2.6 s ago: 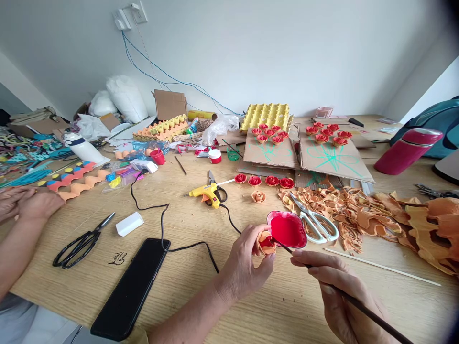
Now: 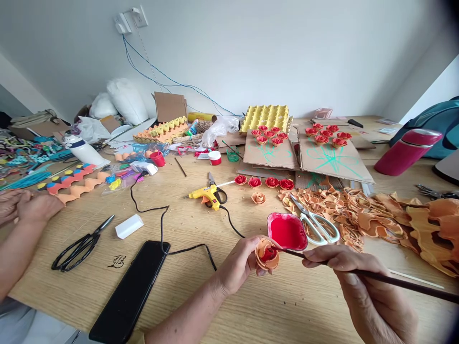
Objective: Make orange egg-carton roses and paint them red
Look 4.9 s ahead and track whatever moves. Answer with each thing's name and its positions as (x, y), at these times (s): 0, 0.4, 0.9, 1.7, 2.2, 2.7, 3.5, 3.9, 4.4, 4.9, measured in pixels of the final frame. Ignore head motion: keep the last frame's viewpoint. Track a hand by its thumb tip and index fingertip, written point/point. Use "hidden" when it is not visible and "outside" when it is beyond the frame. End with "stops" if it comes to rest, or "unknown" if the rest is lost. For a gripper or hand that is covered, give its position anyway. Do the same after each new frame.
orange egg-carton rose: (267, 254) (267, 252) (272, 243) (273, 248) (271, 247) (271, 247) (270, 245) (271, 245) (269, 245) (262, 235)
long dark paintbrush: (366, 273) (367, 269) (372, 265) (366, 279) (366, 281) (367, 288) (368, 280) (368, 285) (369, 269) (372, 258)
left hand: (262, 235)/(280, 255) (262, 235)/(280, 250) (277, 255)/(275, 230) (277, 261)/(276, 238) (275, 259)/(276, 238) (275, 257)/(276, 239) (272, 257)/(274, 237) (270, 256)/(273, 237) (271, 255)/(272, 236) (265, 246)/(258, 223)
right hand: (341, 270)/(328, 271) (341, 267)/(328, 266) (353, 260)/(345, 261) (333, 269)/(323, 268) (328, 272)/(321, 268) (329, 278)/(319, 274) (335, 273)/(324, 271) (330, 278)/(318, 274) (342, 263)/(332, 260) (317, 251)/(304, 246)

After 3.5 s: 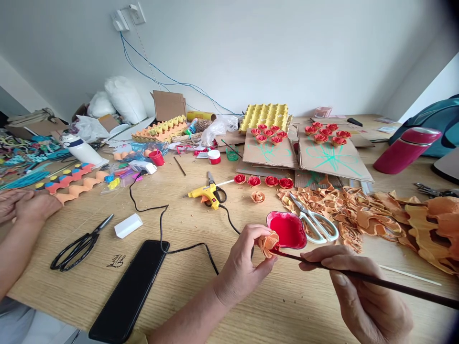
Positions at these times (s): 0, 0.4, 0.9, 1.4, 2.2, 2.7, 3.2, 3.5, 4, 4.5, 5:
orange egg-carton rose: (269, 244) (270, 244) (268, 243) (261, 234) (264, 237) (267, 241) (268, 243) (268, 242) (270, 245) (266, 239) (268, 240)
long dark paintbrush: (366, 278) (366, 283) (368, 267) (371, 256) (365, 243) (362, 266) (347, 289) (327, 296) (327, 297) (326, 299) (348, 291)
left hand: (271, 255)/(273, 236) (269, 254)/(272, 236) (270, 254)/(271, 235) (264, 245)/(258, 222) (266, 249)/(265, 226) (269, 250)/(270, 231) (269, 250)/(274, 234) (268, 249)/(274, 234) (269, 251)/(276, 236) (265, 247)/(270, 231) (274, 253)/(268, 230)
right hand: (334, 271)/(323, 269) (328, 276)/(317, 272) (341, 262)/(330, 258) (316, 250)/(303, 244) (319, 247)/(304, 238) (334, 258)/(320, 255) (316, 277)/(300, 269) (307, 296)/(293, 277) (308, 298)/(292, 277) (310, 304)/(298, 287) (320, 287)/(309, 275)

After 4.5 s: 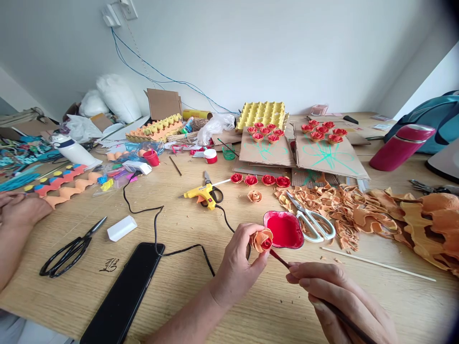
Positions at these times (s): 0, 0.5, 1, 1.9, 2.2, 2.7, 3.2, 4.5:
orange egg-carton rose: (263, 240) (265, 240) (265, 239) (266, 242) (268, 244) (269, 246) (265, 242) (266, 242)
long dark paintbrush: (323, 301) (345, 292) (361, 292) (360, 286) (353, 291) (345, 294) (361, 294) (366, 278)
left hand: (262, 247)/(266, 231) (271, 253)/(265, 230) (278, 253)/(268, 228) (267, 252)/(270, 233) (269, 254)/(270, 235) (271, 255)/(272, 237) (268, 252)/(268, 233) (265, 252)/(272, 232)
right hand: (307, 306)/(294, 289) (317, 288)/(306, 276) (328, 276)/(313, 274) (333, 272)/(313, 271) (321, 280)/(306, 275) (317, 288)/(303, 280) (337, 283)/(318, 279) (336, 268)/(320, 267)

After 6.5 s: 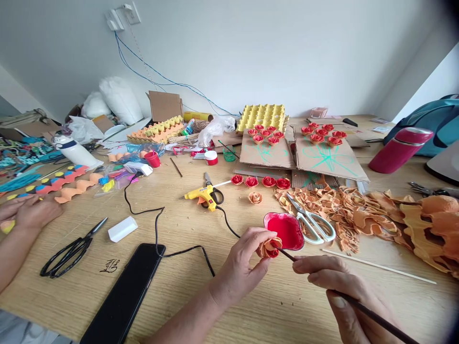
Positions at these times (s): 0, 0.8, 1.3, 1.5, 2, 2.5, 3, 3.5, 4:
orange egg-carton rose: (270, 247) (266, 242) (265, 240) (263, 239) (265, 239) (265, 240) (265, 240) (271, 247) (270, 246)
long dark paintbrush: (344, 297) (350, 294) (357, 292) (371, 270) (349, 242) (367, 244) (369, 257) (366, 281) (368, 284)
left hand: (266, 255)/(279, 236) (267, 252)/(272, 231) (266, 251)/(269, 229) (267, 249)/(266, 226) (265, 249)/(266, 229) (264, 251)/(268, 230) (261, 251)/(268, 230) (265, 257)/(277, 237) (265, 256)/(276, 236)
right hand: (326, 297)/(308, 285) (331, 295)/(313, 281) (331, 287)/(312, 277) (327, 259)/(314, 253) (311, 247)/(307, 248) (314, 243)/(307, 238) (330, 251)/(317, 244) (322, 266)/(309, 262) (335, 274)/(316, 270)

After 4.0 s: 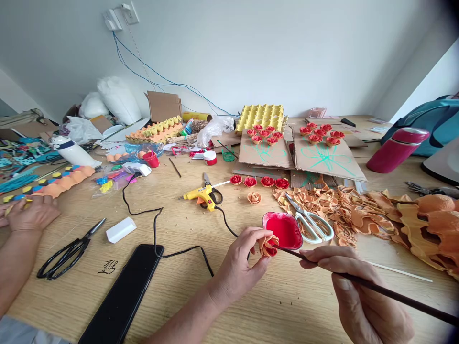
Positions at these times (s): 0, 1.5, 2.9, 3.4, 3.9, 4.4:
long dark paintbrush: (364, 283) (352, 301) (362, 300) (353, 301) (364, 297) (367, 284)
right hand: (332, 273)/(314, 269) (317, 294)/(303, 283) (329, 291)/(310, 281) (328, 296)/(312, 286) (341, 290)/(318, 284) (338, 279)/(320, 273)

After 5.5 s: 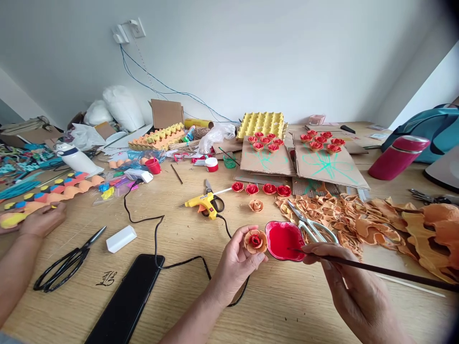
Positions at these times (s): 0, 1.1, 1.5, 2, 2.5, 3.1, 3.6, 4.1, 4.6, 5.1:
orange egg-carton rose: (255, 242) (255, 246) (256, 243) (258, 250) (266, 260) (267, 261) (268, 263) (265, 260) (267, 262) (263, 259)
long dark paintbrush: (374, 269) (358, 251) (354, 251) (393, 273) (357, 290) (353, 307) (348, 307) (346, 284) (344, 285) (336, 301)
left hand: (268, 254)/(258, 230) (262, 259)/(259, 232) (265, 256)/(258, 229) (261, 262)/(262, 241) (266, 268)/(274, 252) (269, 270)/(275, 252) (268, 272)/(277, 254) (269, 273)/(272, 244) (270, 275)/(273, 253) (268, 265)/(270, 247)
right hand: (324, 261)/(310, 253) (320, 256)/(308, 254) (321, 257)/(308, 255) (341, 264)/(326, 258) (332, 283)/(317, 281) (322, 297)/(304, 291) (321, 299)/(303, 291) (334, 281)/(320, 278) (333, 281)/(317, 277) (331, 308)/(314, 297)

